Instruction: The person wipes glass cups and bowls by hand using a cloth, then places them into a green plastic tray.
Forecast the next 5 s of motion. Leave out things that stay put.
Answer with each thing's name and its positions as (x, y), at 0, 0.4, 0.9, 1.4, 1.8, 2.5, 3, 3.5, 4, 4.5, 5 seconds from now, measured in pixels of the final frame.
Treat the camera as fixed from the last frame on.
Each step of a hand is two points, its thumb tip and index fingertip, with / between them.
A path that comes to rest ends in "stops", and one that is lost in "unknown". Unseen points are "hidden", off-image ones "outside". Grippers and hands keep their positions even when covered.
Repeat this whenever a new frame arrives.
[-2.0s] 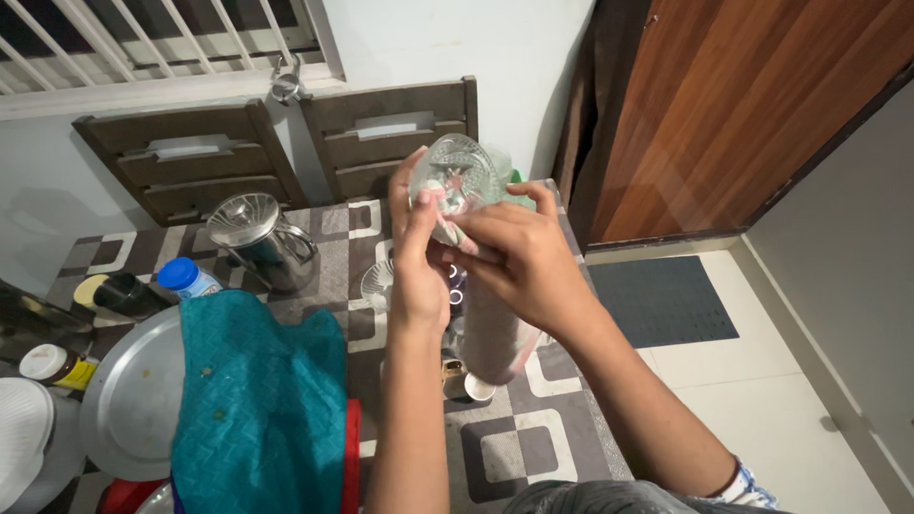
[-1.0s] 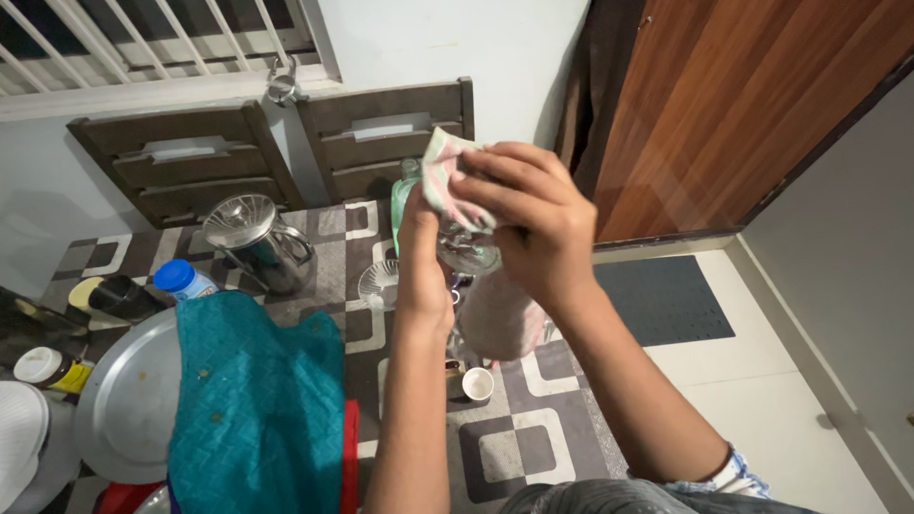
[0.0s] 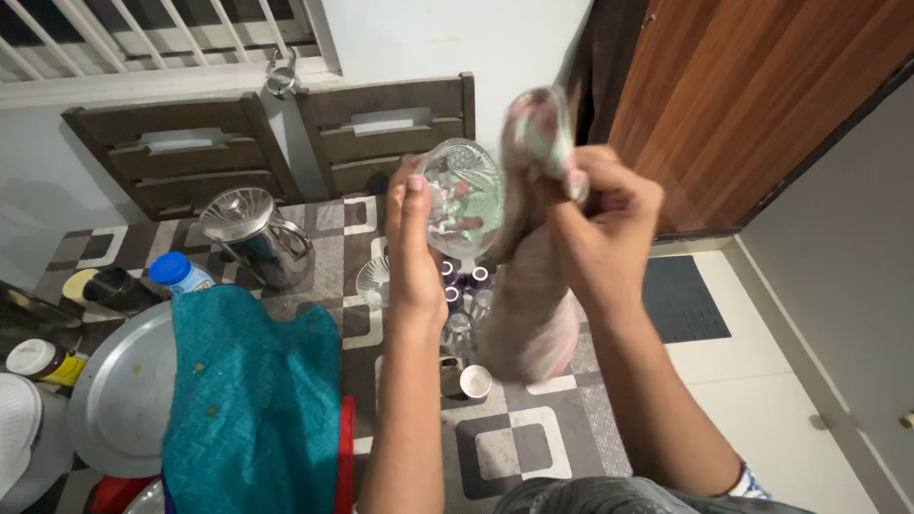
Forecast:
clear patterned glass bowl: (460, 198) (471, 208) (459, 190) (467, 184) (478, 181) (478, 184) (474, 190) (472, 190) (457, 197) (476, 200) (486, 211)
pink and white checked cloth: (531, 257) (488, 233) (476, 291) (495, 291) (489, 308) (507, 300) (492, 315) (490, 305) (506, 310) (545, 260) (520, 295)
left hand: (412, 183)/(433, 156) (433, 193)/(461, 169) (409, 184)/(428, 161) (422, 184)/(428, 151) (451, 189)/(454, 150) (449, 187)/(451, 153) (454, 194)/(452, 159) (439, 191)/(450, 163) (416, 194)/(432, 168) (424, 195)/(448, 167) (452, 200)/(465, 169)
right hand: (548, 188)/(542, 159) (462, 215)/(461, 183) (440, 258)/(440, 218) (463, 264)/(460, 225) (461, 270)/(458, 207) (480, 268)/(474, 220) (474, 273)/(471, 229) (462, 266)/(460, 195) (492, 277)/(462, 239) (544, 183)/(557, 142) (505, 204)/(499, 170)

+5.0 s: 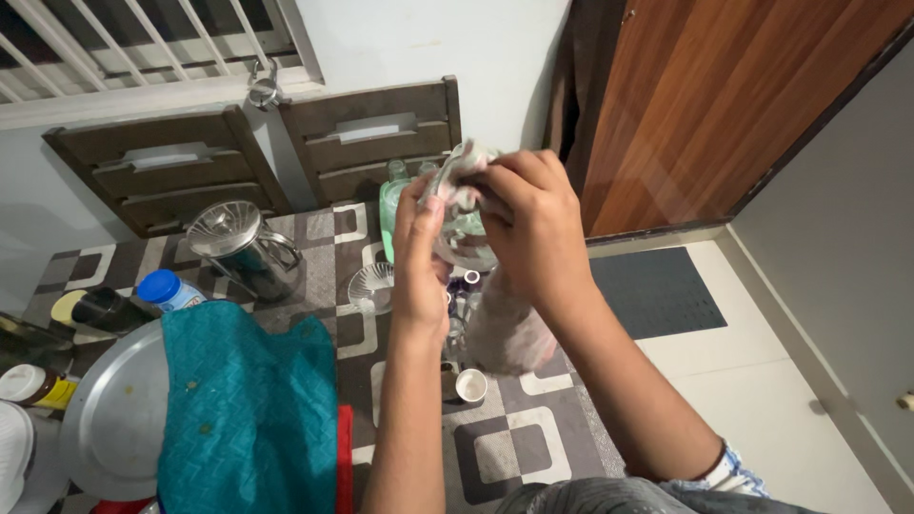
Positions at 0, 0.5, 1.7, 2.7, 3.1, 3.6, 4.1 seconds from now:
clear patterned glass bowl: (464, 214) (461, 206) (466, 206) (475, 206) (473, 209) (468, 208) (476, 199)
pink and white checked cloth: (503, 297) (496, 317) (532, 276) (501, 303) (503, 323) (522, 262) (494, 253)
left hand: (428, 205)/(442, 172) (430, 203)/(439, 173) (413, 196)/(443, 173) (448, 199)/(457, 166) (440, 200)/(451, 167) (428, 193)/(442, 160) (426, 194)/(455, 161)
right hand: (484, 206)/(475, 172) (476, 255)/(467, 231) (535, 206)/(532, 177) (485, 227)/(476, 216) (480, 245)/(468, 230) (571, 158)/(564, 145) (463, 240)/(467, 184)

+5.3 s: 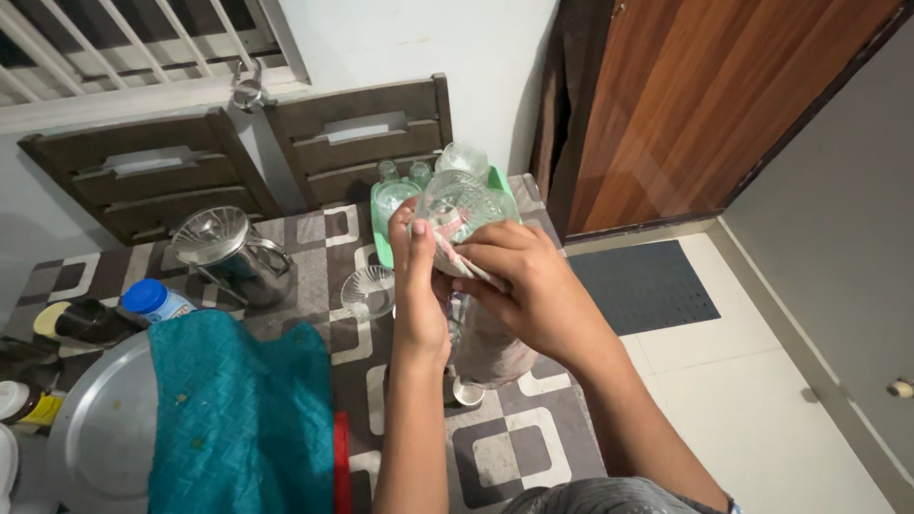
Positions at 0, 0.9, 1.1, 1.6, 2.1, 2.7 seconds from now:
clear patterned glass bowl: (460, 221) (438, 214) (448, 221) stops
pink and white checked cloth: (488, 321) (501, 269) (472, 271) (500, 334) (509, 306) (490, 301)
left hand: (414, 226)/(422, 195) (384, 217)/(402, 186) (391, 223)/(412, 181) (422, 224)/(428, 184) (405, 223)/(423, 191) (426, 222)/(427, 186)
right hand: (456, 291)/(458, 259) (523, 217)/(498, 172) (480, 233)/(448, 196) (474, 263)/(453, 240) (527, 219)/(519, 186) (480, 235)/(455, 208)

